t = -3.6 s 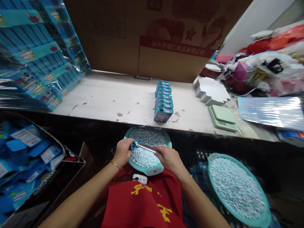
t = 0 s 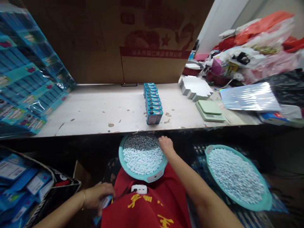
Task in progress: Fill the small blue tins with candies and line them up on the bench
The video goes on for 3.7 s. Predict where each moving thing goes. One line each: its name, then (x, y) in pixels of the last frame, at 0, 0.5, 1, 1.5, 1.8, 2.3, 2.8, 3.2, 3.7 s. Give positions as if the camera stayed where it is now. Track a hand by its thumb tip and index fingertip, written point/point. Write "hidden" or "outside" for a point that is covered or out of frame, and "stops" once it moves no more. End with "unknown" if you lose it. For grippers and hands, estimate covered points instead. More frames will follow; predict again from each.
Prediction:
narrow metal scoop: hidden (160, 154) (153, 152) (145, 150) (141, 150) (153, 154) (147, 150) (142, 151) (156, 154)
small blue tin: (106, 203) (113, 163) (119, 156) (134, 151) (134, 152) (130, 150) (125, 150) (134, 152) (130, 151)
left hand: (104, 215)/(117, 198) (112, 162)/(111, 155) (120, 159)/(117, 152) (135, 156)/(134, 148) (135, 156)/(134, 148) (131, 154)/(129, 147) (127, 153)/(124, 147) (134, 156)/(133, 148) (131, 155)/(129, 148)
right hand: (162, 142)/(160, 142) (165, 155)/(162, 154) unknown

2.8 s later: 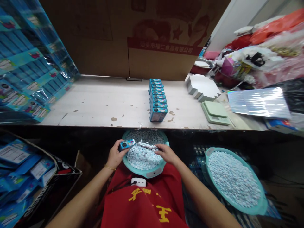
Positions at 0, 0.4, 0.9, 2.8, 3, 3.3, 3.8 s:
narrow metal scoop: (148, 147) (144, 147) (157, 151) (145, 151) (142, 150) (145, 148) (139, 150)
small blue tin: (127, 145) (135, 148) (132, 146) (128, 147) (123, 147) (127, 146) (131, 149)
left hand: (129, 148)/(125, 142) (135, 151)/(135, 143) (132, 150)/(130, 143) (129, 151)/(126, 144) (125, 149)/(121, 143) (129, 149)/(126, 143) (131, 153)/(131, 145)
right hand: (155, 152)/(152, 148) (149, 148)/(148, 147) (162, 153)/(160, 150) (151, 154)/(149, 151) (147, 154)/(145, 150) (152, 153)/(149, 148) (147, 153)/(146, 151)

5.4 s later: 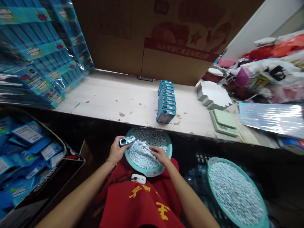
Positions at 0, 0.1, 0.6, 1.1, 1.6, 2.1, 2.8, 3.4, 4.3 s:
narrow metal scoop: (148, 149) (148, 147) (142, 147) (156, 147) (155, 151) (147, 149) (145, 151) (144, 150) (162, 148)
small blue tin: (127, 141) (128, 142) (137, 146) (139, 146) (136, 146) (134, 146) (128, 144) (135, 146) (152, 129)
left hand: (129, 144)/(125, 139) (130, 145)/(127, 139) (136, 150)/(137, 143) (139, 149)/(137, 142) (135, 150)/(136, 142) (135, 150)/(135, 142) (130, 148)/(127, 141) (134, 150)/(135, 142) (156, 134)/(153, 124)
right hand: (151, 152)/(149, 148) (154, 152)/(151, 147) (149, 151)/(149, 150) (166, 153)/(162, 147) (162, 156)/(159, 150) (156, 155)/(153, 149) (148, 155)/(146, 152) (150, 153)/(148, 149) (167, 154)/(164, 149)

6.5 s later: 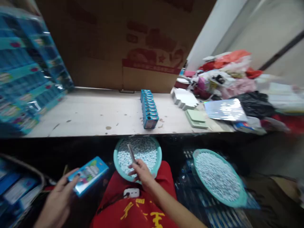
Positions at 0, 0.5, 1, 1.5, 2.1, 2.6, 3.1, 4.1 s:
narrow metal scoop: (132, 155) (138, 159) (147, 153) (144, 150) (141, 152) (152, 155) (145, 154) (149, 151)
small blue tin: (88, 175) (129, 169) (130, 152) (125, 151) (134, 154) (130, 153) stops
left hand: (80, 175)/(79, 170) (129, 172)/(128, 163) (132, 148)/(130, 148) (127, 153)/(125, 149) (134, 158)/(134, 151) (131, 154)/(129, 150) (132, 155)/(129, 150) (130, 157)/(127, 150)
right hand: (134, 163)/(133, 163) (144, 166)/(142, 164) (150, 154)/(147, 155) (151, 152)/(146, 153) (147, 150)/(145, 151) (159, 155)/(155, 156) (151, 157)/(147, 155) (158, 150)/(154, 152)

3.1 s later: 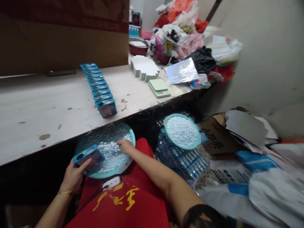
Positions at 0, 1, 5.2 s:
right hand: (121, 146)/(116, 146) (122, 140)/(119, 142) (117, 152)/(116, 153)

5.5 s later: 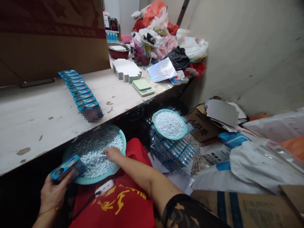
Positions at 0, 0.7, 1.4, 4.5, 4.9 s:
narrow metal scoop: (101, 154) (105, 146) (89, 159) hidden (100, 153)
small blue tin: (68, 169) (77, 165) (76, 172) (96, 121) (96, 121)
small blue tin: hidden hidden hidden outside (41, 193)
left hand: (73, 171)/(64, 169) (79, 170)/(74, 164) (80, 173)/(75, 166) unknown
right hand: (106, 155)/(102, 154) (114, 143)/(111, 144) (102, 151)/(99, 155) (104, 159)/(101, 162) (106, 151)/(105, 155)

